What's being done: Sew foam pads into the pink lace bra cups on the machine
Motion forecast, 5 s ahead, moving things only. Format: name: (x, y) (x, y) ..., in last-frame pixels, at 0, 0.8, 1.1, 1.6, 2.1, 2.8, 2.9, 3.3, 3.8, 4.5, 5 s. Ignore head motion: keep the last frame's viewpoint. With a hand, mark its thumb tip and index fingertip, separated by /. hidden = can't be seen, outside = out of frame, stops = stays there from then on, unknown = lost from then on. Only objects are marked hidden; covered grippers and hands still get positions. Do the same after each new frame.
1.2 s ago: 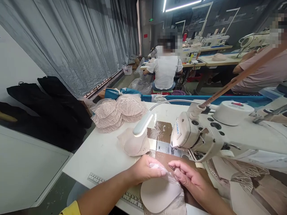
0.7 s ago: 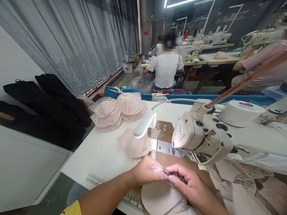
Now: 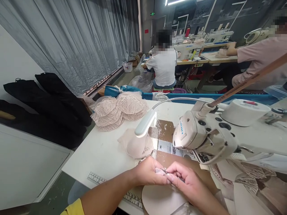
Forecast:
pink lace bra cup with foam pad: (162, 197) (166, 190) (172, 194) (170, 194) (175, 195) stops
pink lace bra cup with foam pad: (136, 145) (136, 163) (135, 173) (136, 179) (141, 179) (143, 179) (142, 180) (140, 174) (145, 177) (146, 178) (150, 178)
black thread snips: (173, 175) (170, 196) (177, 168) (170, 166) (170, 164) (170, 168) (170, 169) (166, 161) (172, 163) (165, 162) (170, 164)
left hand: (171, 183)/(157, 180) (145, 146)/(146, 142) (152, 150)/(152, 152) (161, 169)/(159, 159) (162, 166)/(163, 167) (164, 167)/(164, 168) (161, 170)/(162, 168) (147, 160)/(144, 156) (159, 166)/(159, 165) (164, 168)/(150, 165) (160, 169)/(153, 164)
right hand: (167, 173)/(167, 179) (181, 199)/(177, 201) (167, 168)/(164, 161) (161, 164)/(157, 163) (168, 165)/(162, 159) (165, 160)/(163, 157) (161, 164)/(160, 161) (162, 161)/(162, 171) (163, 161)/(161, 161) (162, 161)/(160, 165) (161, 161)/(162, 167)

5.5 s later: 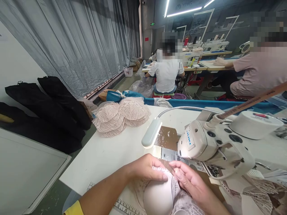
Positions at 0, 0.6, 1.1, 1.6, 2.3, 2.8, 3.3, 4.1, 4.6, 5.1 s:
pink lace bra cup with foam pad: (185, 209) (185, 209) (185, 209) (146, 174) (131, 105) stops
pink lace bra cup with foam pad: (159, 193) (157, 195) (153, 201) (109, 156) (110, 116) (107, 113) stops
black thread snips: hidden hidden hidden (155, 162) (220, 209) outside outside outside hidden hidden
pink lace bra cup with foam pad: hidden hidden hidden hidden hidden hidden hidden outside (128, 183) (136, 184)
left hand: (169, 180)/(167, 179) (168, 179)/(165, 178) (149, 195)/(145, 183) (104, 152)/(104, 154) (119, 120)/(114, 105) (150, 179)/(154, 172) outside outside outside/(159, 207) outside
right hand: (175, 169)/(169, 166) (173, 172)/(171, 176) unknown

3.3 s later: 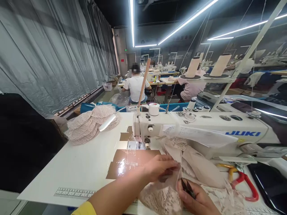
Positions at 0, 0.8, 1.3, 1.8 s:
black thread snips: (188, 189) (184, 166) hidden hidden
pink lace bra cup with foam pad: (161, 196) (106, 210) outside outside
pink lace bra cup with foam pad: hidden (127, 191) (94, 164) (100, 163)
left hand: (180, 161)/(176, 166) (104, 183)/(110, 191) (102, 198)/(117, 175) (100, 203)/(115, 186)
right hand: (179, 187)/(184, 198) (178, 156)/(174, 153) (115, 182)/(115, 181) (108, 182)/(110, 189)

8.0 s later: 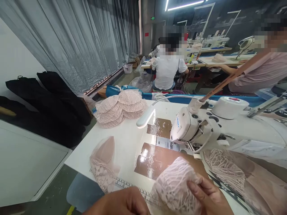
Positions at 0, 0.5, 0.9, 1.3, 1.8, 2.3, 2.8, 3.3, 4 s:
pink lace bra cup with foam pad: (177, 186) (162, 202) (162, 206) (164, 204) (153, 176) (154, 152) (158, 155) (158, 146) (157, 144)
left hand: outside (161, 210)/(164, 197) (162, 192)/(160, 195) (169, 193)/(163, 192) (149, 155)/(142, 161) (170, 163)/(169, 164) (171, 155)/(172, 155) (168, 151)/(172, 149) (168, 150)/(171, 143)

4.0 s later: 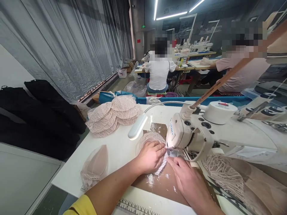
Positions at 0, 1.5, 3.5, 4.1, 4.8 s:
pink lace bra cup with foam pad: (152, 152) (105, 161) stops
pink lace bra cup with foam pad: (95, 168) outside outside outside outside
left hand: (164, 158)/(167, 150) (142, 186)/(143, 184) (136, 201)/(146, 195) outside outside
right hand: (180, 168)/(168, 159) (163, 206)/(149, 184) (179, 204)/(170, 206) (182, 200)/(187, 212) (163, 207)/outside

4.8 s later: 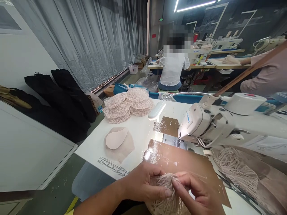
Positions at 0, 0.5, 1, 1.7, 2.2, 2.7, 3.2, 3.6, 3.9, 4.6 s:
pink lace bra cup with foam pad: (167, 196) (170, 191) (172, 190) (157, 161) (162, 148) (164, 146) (163, 142) (164, 140) (164, 139) (167, 167)
left hand: (171, 196)/(164, 189) (174, 182)/(166, 183) (180, 180)/(172, 183) (154, 139)/(147, 147) (173, 158)/(175, 161) (178, 151)/(180, 150) (175, 148)/(179, 145) (174, 146)/(178, 143) (172, 145)/(177, 139) (168, 161)/(172, 155)
right hand: (174, 180)/(175, 193) (176, 174)/(173, 176) (179, 173)/(178, 181) (199, 169)/(191, 169) (188, 158)/(178, 156) (195, 161)/(178, 150) (193, 160)/(178, 148) (193, 160)/(178, 148) (191, 158)/(178, 149) (191, 160)/(181, 159)

